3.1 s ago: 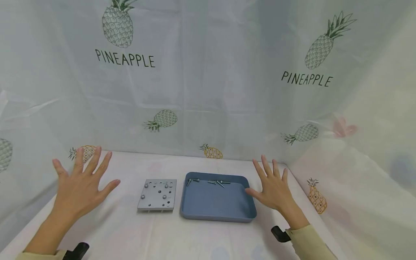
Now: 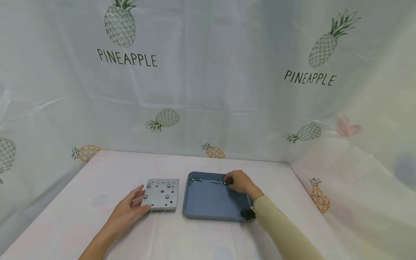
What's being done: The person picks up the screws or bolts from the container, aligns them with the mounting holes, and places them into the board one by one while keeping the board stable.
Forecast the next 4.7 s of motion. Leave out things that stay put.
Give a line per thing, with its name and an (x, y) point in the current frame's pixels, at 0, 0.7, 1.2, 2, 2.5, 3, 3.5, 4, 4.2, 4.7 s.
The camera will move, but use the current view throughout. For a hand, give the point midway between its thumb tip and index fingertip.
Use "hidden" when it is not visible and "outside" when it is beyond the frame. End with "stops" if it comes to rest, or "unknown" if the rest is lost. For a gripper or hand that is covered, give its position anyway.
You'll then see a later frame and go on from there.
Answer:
silver screw: (227, 183) (227, 183) (227, 182) (212, 179) (200, 179) (187, 177) (171, 177) (160, 177) (158, 178) (154, 178)
right hand: (228, 187) (229, 188) (229, 187) (212, 181) (201, 181) (187, 178) (170, 177) (159, 178) (157, 177) (152, 177)

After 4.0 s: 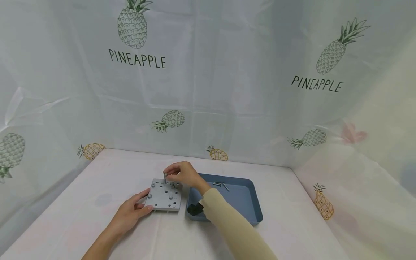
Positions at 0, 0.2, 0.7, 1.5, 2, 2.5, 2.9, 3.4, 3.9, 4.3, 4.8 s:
silver screw: (165, 178) (163, 178) (159, 178) (157, 178) (157, 179) stops
right hand: (164, 178) (162, 177) (157, 178) (155, 177) (155, 180) (156, 182) (170, 176) (213, 174) (226, 184) (227, 188) (227, 192)

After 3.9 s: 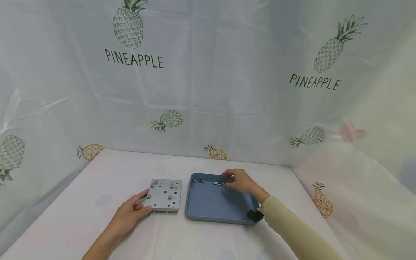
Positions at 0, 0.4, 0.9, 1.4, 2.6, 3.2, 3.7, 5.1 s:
silver screw: (225, 186) (225, 186) (224, 186) (224, 187) (218, 183) (207, 180) (195, 178) (171, 177)
right hand: (225, 183) (226, 187) (226, 191) (227, 191) (219, 186) (207, 181) (195, 178) (169, 178)

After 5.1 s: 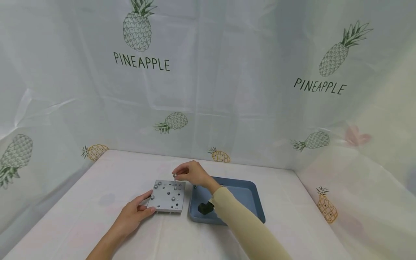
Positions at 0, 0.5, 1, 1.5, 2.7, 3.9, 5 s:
right hand: (173, 179) (170, 180) (169, 182) (168, 185) (206, 176) (225, 192) (224, 189)

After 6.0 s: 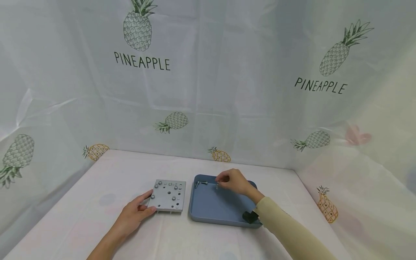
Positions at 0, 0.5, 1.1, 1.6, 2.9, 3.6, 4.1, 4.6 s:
silver screw: (217, 185) (207, 182) (195, 180) (189, 179) (181, 182) stops
right hand: (218, 185) (208, 182) (195, 179) (188, 179) (180, 184) (180, 187) (183, 185) (203, 179)

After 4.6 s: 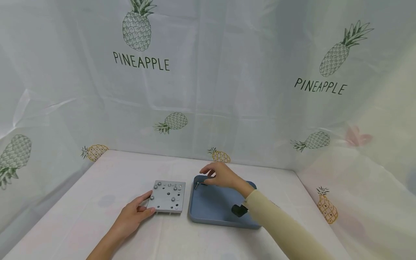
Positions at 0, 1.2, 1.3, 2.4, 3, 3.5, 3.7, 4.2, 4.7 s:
silver screw: hidden (220, 186) (222, 190) (223, 191) (220, 189) (213, 187) (208, 186) (196, 187) (187, 189)
right hand: (203, 180) (224, 194) (224, 195) (226, 192) (221, 190) (214, 188) (210, 187) (197, 188) (187, 191)

